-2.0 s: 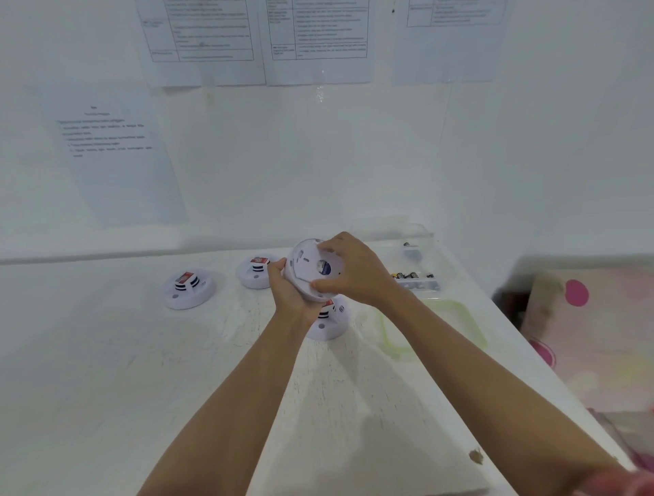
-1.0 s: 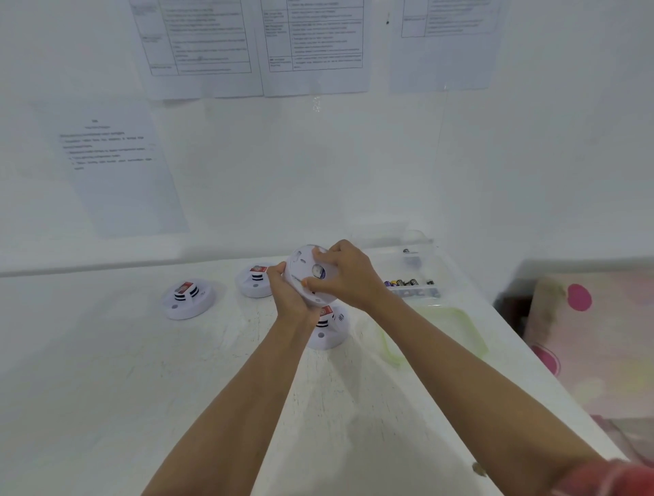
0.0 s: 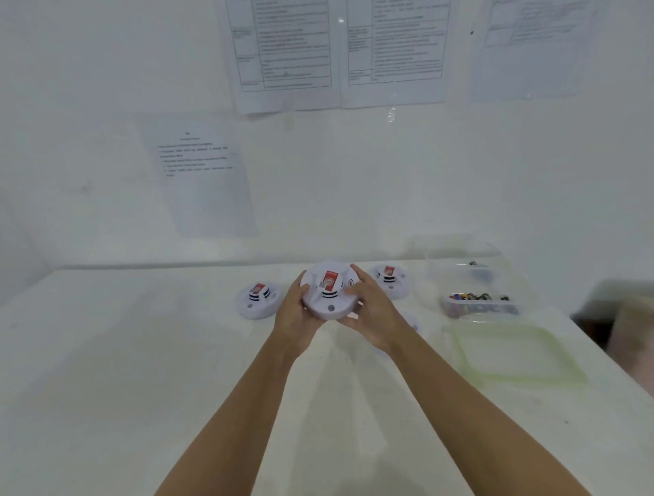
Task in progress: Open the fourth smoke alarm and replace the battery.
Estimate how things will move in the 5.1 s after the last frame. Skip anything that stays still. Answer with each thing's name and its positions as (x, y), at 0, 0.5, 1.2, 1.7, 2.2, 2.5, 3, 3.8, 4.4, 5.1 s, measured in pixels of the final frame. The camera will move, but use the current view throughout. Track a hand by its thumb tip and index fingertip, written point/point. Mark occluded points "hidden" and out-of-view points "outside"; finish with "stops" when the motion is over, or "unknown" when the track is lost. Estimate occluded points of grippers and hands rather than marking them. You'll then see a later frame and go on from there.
white round smoke alarm: (330, 289) (308, 301) (313, 307) (314, 310) (318, 322) (319, 327) stops
left hand: (312, 284)/(326, 274) (295, 295)/(307, 282) (298, 295)/(310, 284) (298, 300)/(311, 288) (297, 309)/(312, 304) (300, 315)/(317, 309) (300, 319)/(318, 315) (303, 319)/(319, 313) (303, 319)/(317, 313) (303, 324)/(310, 322)
right hand: (340, 290)/(338, 267) (305, 319)/(312, 277) (308, 325)/(317, 284) (310, 325)/(320, 288) (334, 316)/(323, 304) (336, 323)/(323, 309) (338, 327)/(328, 313) (340, 325)/(329, 312) (342, 325)/(326, 312) (341, 319)/(336, 317)

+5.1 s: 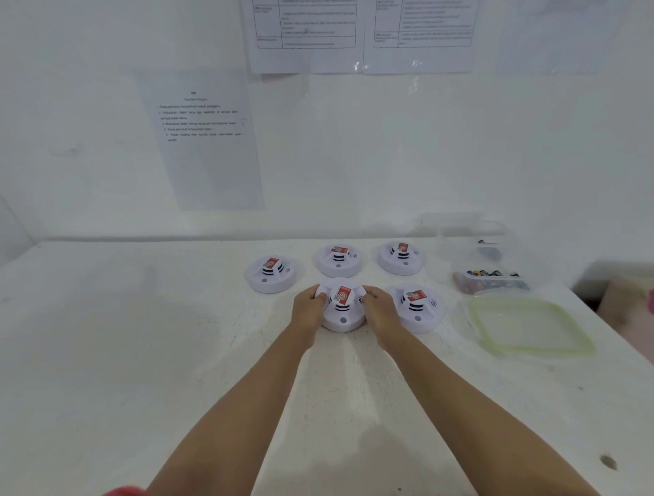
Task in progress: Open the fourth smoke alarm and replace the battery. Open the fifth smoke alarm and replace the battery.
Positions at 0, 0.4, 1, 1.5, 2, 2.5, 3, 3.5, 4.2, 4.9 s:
white round smoke alarm: (272, 273) (272, 273) (272, 273) (272, 273) (272, 271) (294, 236) (417, 220) (459, 240) (454, 234) (475, 248)
white mounting plate: hidden hidden hidden hidden hidden hidden hidden (461, 239) (454, 234) (478, 245)
left hand: (322, 298)/(330, 296) (319, 298)/(322, 303) (315, 295)/(325, 289) (251, 267)/(247, 256) (278, 266)/(276, 266) (308, 243)/(297, 224) (437, 225)/(416, 207) (452, 219)/(470, 226) (443, 211)/(465, 219) (466, 221)/(485, 231)
right hand: (362, 294)/(354, 291) (366, 303)/(361, 306) (365, 299)/(364, 290) (302, 265)/(300, 254) (289, 270)/(292, 267) (312, 255)/(307, 245) (429, 207)/(436, 200) (462, 247)/(464, 219) (453, 243)/(456, 222) (477, 259)/(487, 237)

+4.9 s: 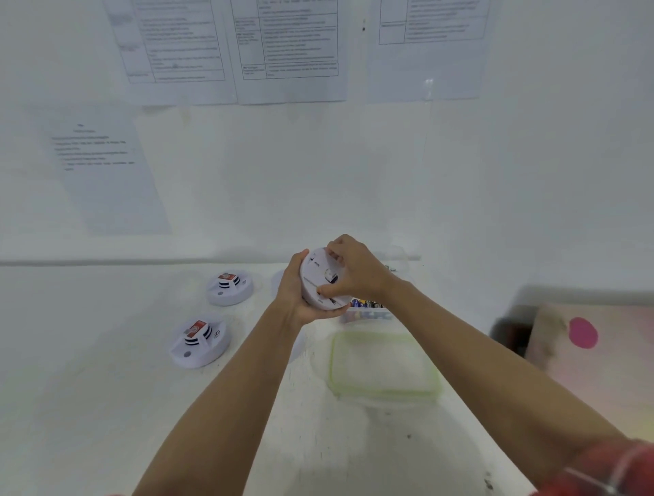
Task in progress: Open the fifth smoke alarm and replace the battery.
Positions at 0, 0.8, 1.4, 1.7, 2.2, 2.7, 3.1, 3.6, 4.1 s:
white round smoke alarm: (323, 279) (325, 284) (292, 321) (292, 320) (329, 262) (350, 251) (348, 253) (346, 246) (339, 257)
white mounting plate: (328, 276) (331, 281) (351, 325) (356, 353) (369, 363) stops
dark AA battery: hidden hidden (306, 333) (306, 332) (346, 265) (364, 251) (361, 257) (359, 252) (382, 264)
black AA battery: hidden hidden (302, 325) (302, 324) (341, 262) (350, 258) (356, 255) (353, 259) (349, 263)
left hand: (317, 251)/(338, 262) (318, 258)/(341, 268) (278, 295)/(304, 303) (276, 293)/(303, 299) (314, 241)/(342, 246) (337, 234)/(359, 238) (335, 236)/(357, 240) (335, 230)/(356, 235) (325, 240)/(345, 243)
right hand: (317, 292)/(330, 269) (321, 298)/(327, 275) (349, 348)/(366, 340) (358, 373)/(363, 364) (337, 268)/(345, 262) (355, 259)/(356, 255) (354, 262)/(355, 252) (361, 254)/(356, 249) (382, 271)/(377, 267)

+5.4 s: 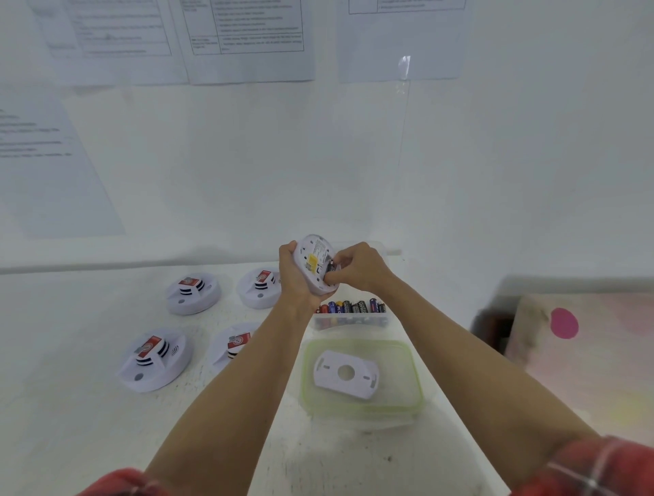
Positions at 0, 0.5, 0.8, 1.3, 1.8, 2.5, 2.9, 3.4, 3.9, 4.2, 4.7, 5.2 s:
white round smoke alarm: (316, 264) (319, 263) (320, 263) (319, 255) (297, 252) (306, 242) (308, 241) (302, 247) (286, 272) (277, 291) (277, 292) (283, 288)
black AA battery: (331, 267) (331, 271) (333, 270) (347, 262) (364, 266) hidden hidden (336, 240) (313, 258) (291, 293) stops
left hand: (301, 243)/(324, 249) (307, 241)/(330, 247) (307, 241)/(326, 250) (304, 235)/(327, 238) (276, 236)/(299, 233) (289, 224)/(298, 218) (290, 222)/(301, 216) (285, 228)/(303, 223) (270, 250)/(285, 250) (264, 266)/(284, 271) (264, 267)/(285, 271) (268, 262)/(290, 265)
right hand: (325, 280)/(334, 279) (329, 286)/(339, 268) (330, 286)/(344, 266) (348, 253)/(358, 247) (375, 277)/(370, 280) (367, 259)/(362, 255) (360, 261)/(357, 257) (334, 237)/(338, 230) (308, 257)/(317, 249) (287, 289)/(297, 279) (281, 291)/(294, 283) (287, 296)/(297, 295)

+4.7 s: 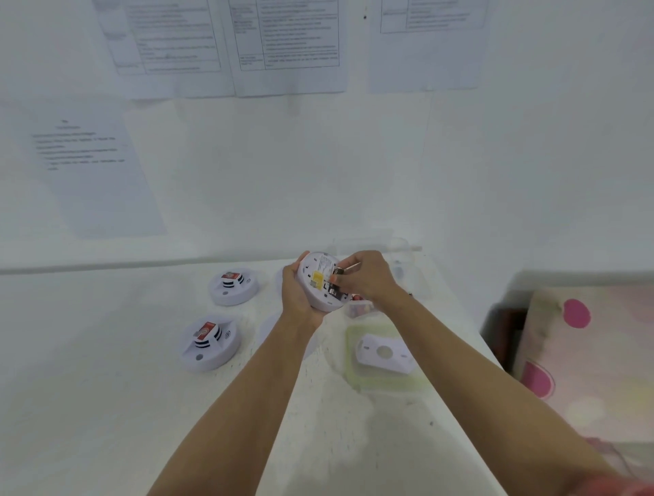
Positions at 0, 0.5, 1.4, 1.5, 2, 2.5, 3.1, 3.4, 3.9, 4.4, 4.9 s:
white round smoke alarm: (322, 280) (327, 276) (331, 277) (327, 277) (333, 253) (337, 241) (338, 237) (331, 246) (317, 283) (320, 289) (319, 288)
black AA battery: (335, 281) (338, 280) (341, 279) (338, 279) (342, 254) (344, 242) (346, 237) (340, 247) (326, 287) (330, 292) (330, 291)
black AA battery: (398, 262) (398, 262) (398, 262) (398, 262) (398, 262) (389, 253) (378, 242) (354, 238) (335, 288) (337, 295) (338, 294)
left hand: (308, 258)/(329, 261) (312, 254)/(333, 255) (315, 259)/(334, 257) (311, 257)/(330, 257) (315, 236)/(322, 232) (321, 224)/(335, 220) (321, 222)/(337, 215) (313, 232)/(331, 223) (296, 264)/(311, 257) (302, 268)/(314, 264) (302, 270)/(314, 268)
right hand: (326, 278)/(336, 272) (332, 283)/(340, 282) (340, 280)/(344, 272) (337, 279)/(339, 271) (408, 245)/(402, 245) (388, 249)/(385, 252) (377, 237)/(378, 236) (350, 239)/(356, 229) (331, 291)/(334, 280) (333, 309)/(338, 294) (340, 301)/(339, 285)

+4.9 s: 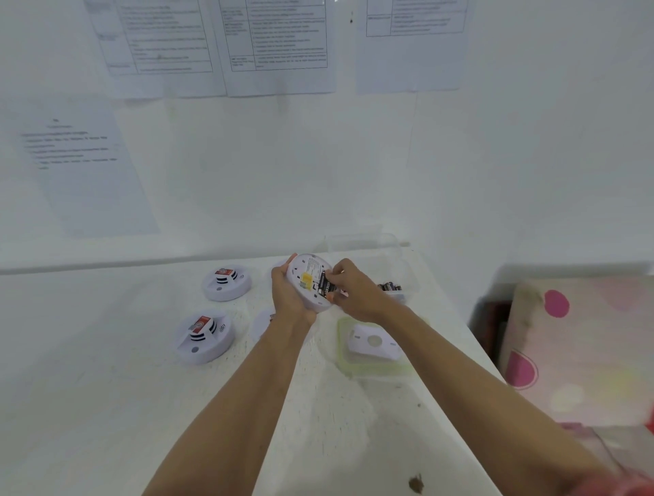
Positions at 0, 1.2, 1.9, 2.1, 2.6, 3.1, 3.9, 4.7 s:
white round smoke alarm: (311, 281) (311, 289) (302, 305) (298, 298) (297, 299) (300, 290) (305, 289) (310, 284)
white mounting plate: (374, 342) (374, 342) (365, 307) (317, 291) (301, 298) (304, 289) (311, 289) (316, 282)
black AA battery: (322, 283) (321, 290) (313, 308) (308, 308) hidden hidden hidden hidden
black AA battery: (329, 286) (328, 293) (321, 312) (316, 312) hidden hidden hidden hidden
left hand: (294, 264)/(306, 262) (290, 272)/(308, 268) (283, 280)/(298, 272) (284, 269)/(306, 268) (283, 271)/(307, 272) (286, 263)/(308, 262) (285, 268)/(299, 259) (290, 263)/(312, 257)
right hand: (332, 292)/(330, 277) (364, 317)/(359, 304) (359, 320)/(359, 300) (312, 308)/(308, 281) (295, 321)/(293, 290) (300, 311)/(303, 270) (303, 305)/(310, 276) (306, 297)/(315, 272)

